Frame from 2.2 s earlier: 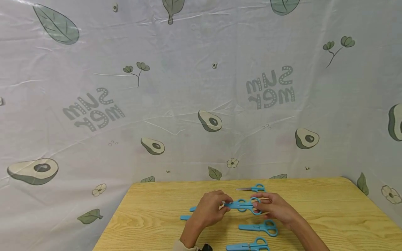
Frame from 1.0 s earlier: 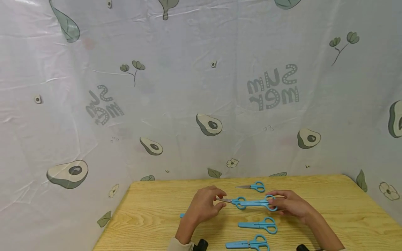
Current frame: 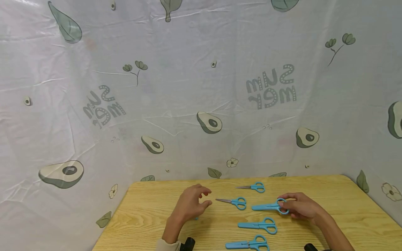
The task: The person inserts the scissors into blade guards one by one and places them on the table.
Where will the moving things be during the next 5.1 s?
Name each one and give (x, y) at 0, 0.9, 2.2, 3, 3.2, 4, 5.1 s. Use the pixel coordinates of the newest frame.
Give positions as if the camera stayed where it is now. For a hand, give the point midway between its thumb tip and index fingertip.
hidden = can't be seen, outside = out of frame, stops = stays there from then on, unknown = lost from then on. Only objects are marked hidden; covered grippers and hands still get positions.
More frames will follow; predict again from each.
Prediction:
blue scissors with blade guard: (272, 207) (276, 210) (286, 213) stops
left hand: (216, 198) (207, 199) (193, 200) (195, 200) (195, 200) (196, 199) (199, 202)
right hand: (282, 201) (284, 201) (277, 195) (266, 195) (265, 195) (259, 198) (250, 200)

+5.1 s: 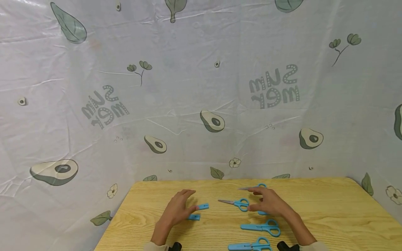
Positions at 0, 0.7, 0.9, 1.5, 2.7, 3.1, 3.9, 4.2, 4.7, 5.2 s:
blue blade guard: (202, 207) (202, 207) (202, 207) (202, 207) (201, 209) (200, 205) (201, 200) stops
left hand: (201, 199) (203, 201) (204, 202) (205, 206) (205, 210) (204, 206) (204, 201) stops
right hand: (251, 199) (244, 201) (243, 202) (242, 204) (243, 207) (243, 204) (245, 197) (245, 194) (246, 193) (248, 192)

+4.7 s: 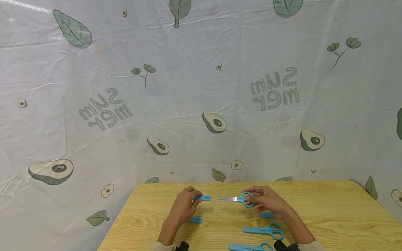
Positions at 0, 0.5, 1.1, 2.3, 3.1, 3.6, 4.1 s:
blue-handled scissors: (239, 199) (242, 199) (249, 198) (255, 200) (253, 199) stops
blue blade guard: (202, 198) (202, 198) (203, 196) (206, 197) (213, 196) (215, 196) (218, 196)
left hand: (206, 199) (206, 199) (206, 197) (209, 198) (216, 196) (218, 197) (221, 196)
right hand: (248, 194) (250, 193) (257, 192) (265, 193) stops

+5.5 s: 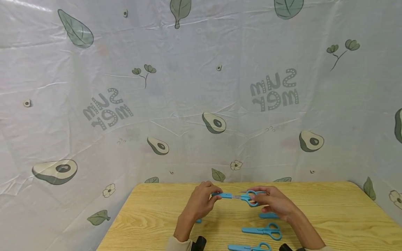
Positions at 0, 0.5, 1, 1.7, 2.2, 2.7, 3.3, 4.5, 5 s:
blue blade guard: (223, 195) (224, 196) (225, 195) (225, 195) (225, 195) (226, 195) (228, 196) (230, 199) (230, 203)
left hand: (226, 196) (226, 196) (227, 195) (227, 195) (228, 196) (229, 195) (230, 196) (233, 200) (234, 203)

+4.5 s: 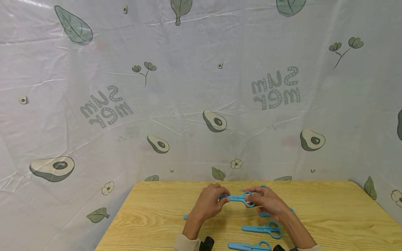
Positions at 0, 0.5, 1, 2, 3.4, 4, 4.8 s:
blue-handled scissors: (241, 199) (241, 202) (241, 205) (236, 215) stops
blue blade guard: (231, 198) (231, 201) (230, 203) (224, 215) stops
left hand: (233, 199) (234, 202) (233, 203) (230, 210) (223, 204) (214, 202) (200, 206)
right hand: (248, 192) (248, 196) (253, 200) (260, 198) (270, 192) (270, 188) (264, 187)

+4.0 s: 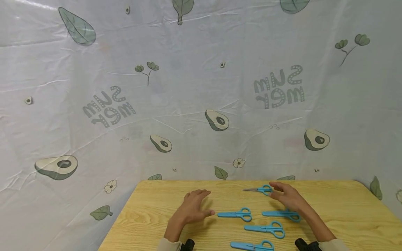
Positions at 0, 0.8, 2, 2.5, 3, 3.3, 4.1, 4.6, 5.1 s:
blue blade guard: (190, 216) (190, 216) (196, 213) (196, 214) (197, 212) (198, 209) (199, 202) (200, 199) (202, 197)
left hand: (216, 202) (203, 206) (200, 212) (200, 217) (200, 216) (201, 213) (203, 206) (203, 202) (205, 201)

